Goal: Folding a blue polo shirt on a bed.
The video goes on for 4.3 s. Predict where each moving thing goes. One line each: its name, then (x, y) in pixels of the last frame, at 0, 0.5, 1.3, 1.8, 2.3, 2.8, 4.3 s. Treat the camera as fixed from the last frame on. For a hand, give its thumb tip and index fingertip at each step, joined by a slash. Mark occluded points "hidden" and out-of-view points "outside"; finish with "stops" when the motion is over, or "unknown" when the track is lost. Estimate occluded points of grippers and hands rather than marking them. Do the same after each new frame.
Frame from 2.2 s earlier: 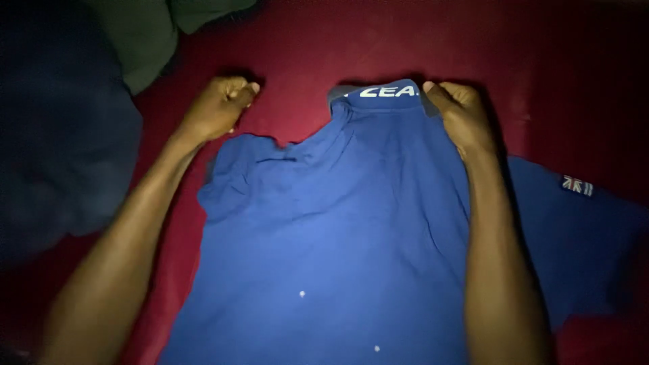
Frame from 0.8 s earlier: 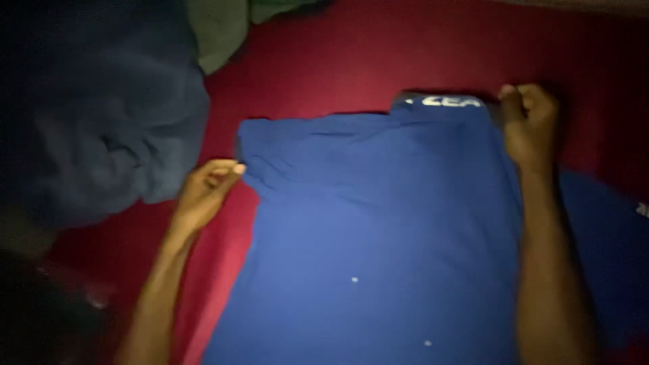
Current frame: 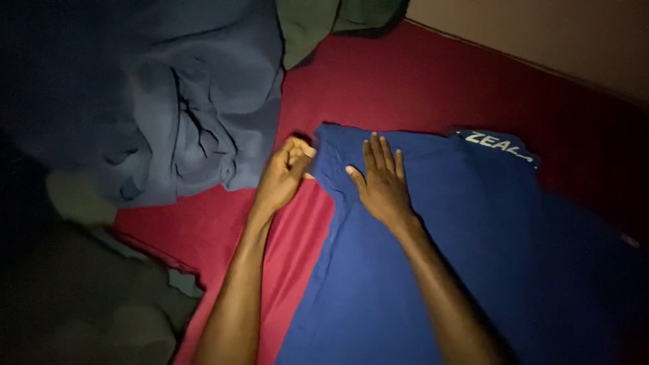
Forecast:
blue polo shirt: (446, 264) (451, 252) (450, 249) (451, 255) (444, 246) stops
left hand: (309, 153)/(312, 152) (323, 167)/(326, 168) (319, 160)/(311, 148) (307, 149)/(309, 138) (334, 145)/(340, 124) (303, 121)/(310, 115) (308, 134)/(300, 119)
right hand: (349, 169)/(368, 139) (347, 166)/(369, 138) (320, 181)/(333, 160) (361, 159)/(357, 150) (346, 161)/(349, 161) (324, 181)/(331, 166) (359, 161)/(371, 134)

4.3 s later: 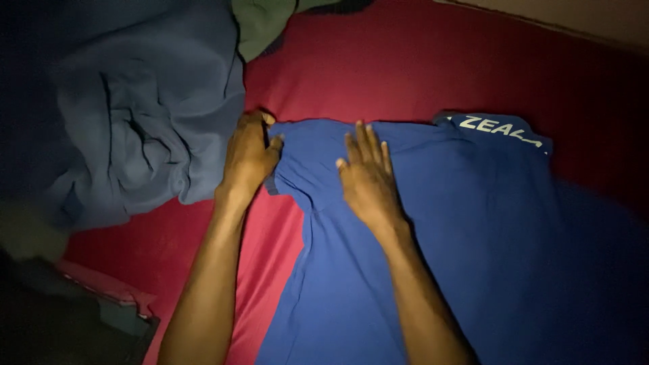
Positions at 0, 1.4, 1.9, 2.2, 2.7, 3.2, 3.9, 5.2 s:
blue polo shirt: (446, 259) (442, 261) (439, 286) (439, 286) (439, 286) (439, 286) (449, 316) (403, 326)
left hand: (278, 137)/(268, 120) (285, 136)/(273, 117) (365, 164)/(353, 131) (341, 168)/(321, 132) (327, 168)/(307, 127) (379, 156)/(374, 152) outside/(620, 205) (428, 156)/(410, 145)
right hand: (339, 163)/(350, 131) (330, 162)/(346, 131) (332, 166)/(355, 128) (335, 154)/(362, 125) (432, 242)/(450, 203) (607, 322)/(633, 302) outside outside

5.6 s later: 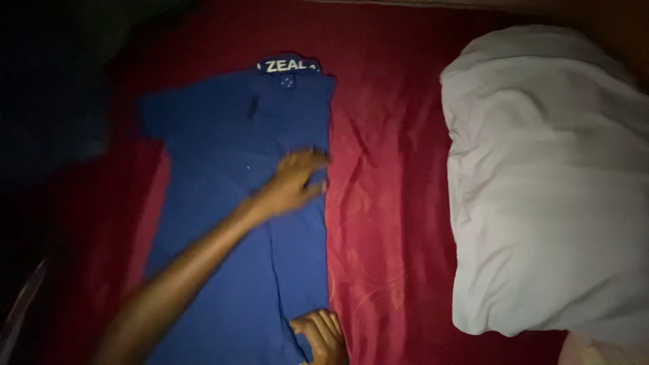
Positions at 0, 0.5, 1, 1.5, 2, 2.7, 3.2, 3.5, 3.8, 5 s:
blue polo shirt: (243, 203) (240, 227) (244, 225) (245, 228) (246, 229) (256, 227) (260, 228) (267, 223) (269, 220) (306, 213)
left hand: (324, 188)/(330, 163) (244, 318)/(241, 292) (260, 319)/(249, 287) (245, 354)/(262, 327) outside/(251, 357) outside/(196, 345) (178, 311)/(173, 307) (174, 294)/(189, 299) (160, 149)/(161, 149) (334, 127)/(322, 101)
right hand: (292, 349)/(296, 324) (279, 364)/(275, 336) (306, 361)/(308, 348) (315, 356)/(317, 337) (317, 362)/(317, 351) outside/(305, 338) outside/(176, 329) (192, 334)/(204, 291) (207, 325)/(205, 300) unknown

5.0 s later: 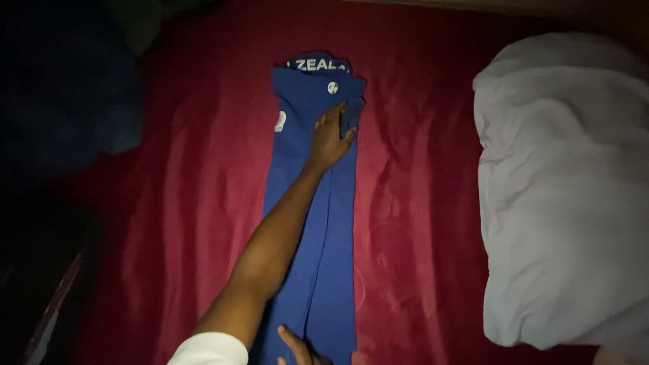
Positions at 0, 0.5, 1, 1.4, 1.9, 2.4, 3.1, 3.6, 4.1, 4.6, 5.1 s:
blue polo shirt: (316, 218) (330, 161) (330, 161) (330, 161) (328, 156) (310, 146) (317, 138) (327, 152) (327, 143) stops
left hand: (353, 130)/(342, 102) (321, 153)/(306, 122) (328, 160)/(311, 129) (328, 161)/(313, 131) (329, 156)/(320, 125) (361, 136)/(348, 92) (305, 118)/(298, 99) (343, 141)/(333, 103) (312, 127)/(316, 89) (299, 115)/(298, 85) (315, 115)/(308, 84)

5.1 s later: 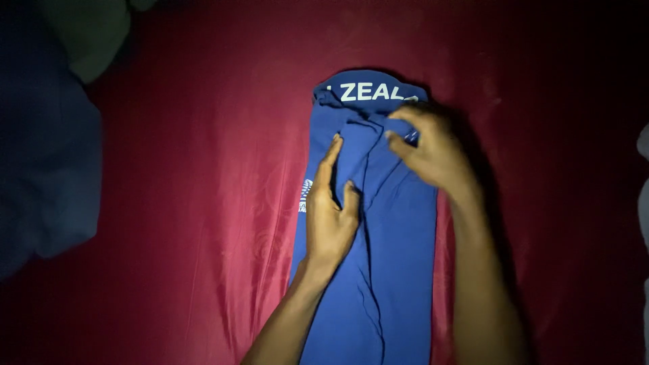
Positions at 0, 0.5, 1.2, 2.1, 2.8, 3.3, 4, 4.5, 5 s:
left hand: (350, 184)/(335, 137) (388, 181)/(372, 130) (403, 183)/(371, 124) (367, 172)/(357, 156) (354, 172)/(350, 133) (390, 229)/(417, 171) (364, 176)/(355, 138) (368, 177)/(358, 147) (375, 184)/(370, 152)
right hand: (387, 137)/(390, 123) (431, 132)/(427, 117) (397, 102)/(395, 92) (392, 110)/(376, 106) (379, 140)/(372, 157) (416, 109)/(403, 119) (399, 119)/(406, 107) (387, 117)/(401, 120) (402, 120)/(406, 117)

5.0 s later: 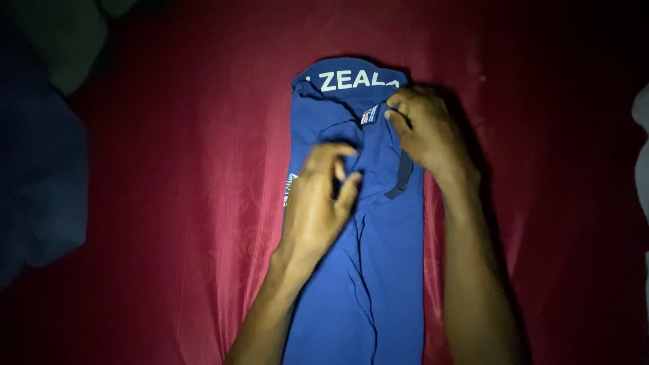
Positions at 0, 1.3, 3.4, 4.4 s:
blue polo shirt: (360, 218) outside outside (327, 304)
left hand: (360, 184)/(352, 152) outside outside (265, 197)/(253, 179)
right hand: (386, 115)/(390, 111) outside unknown

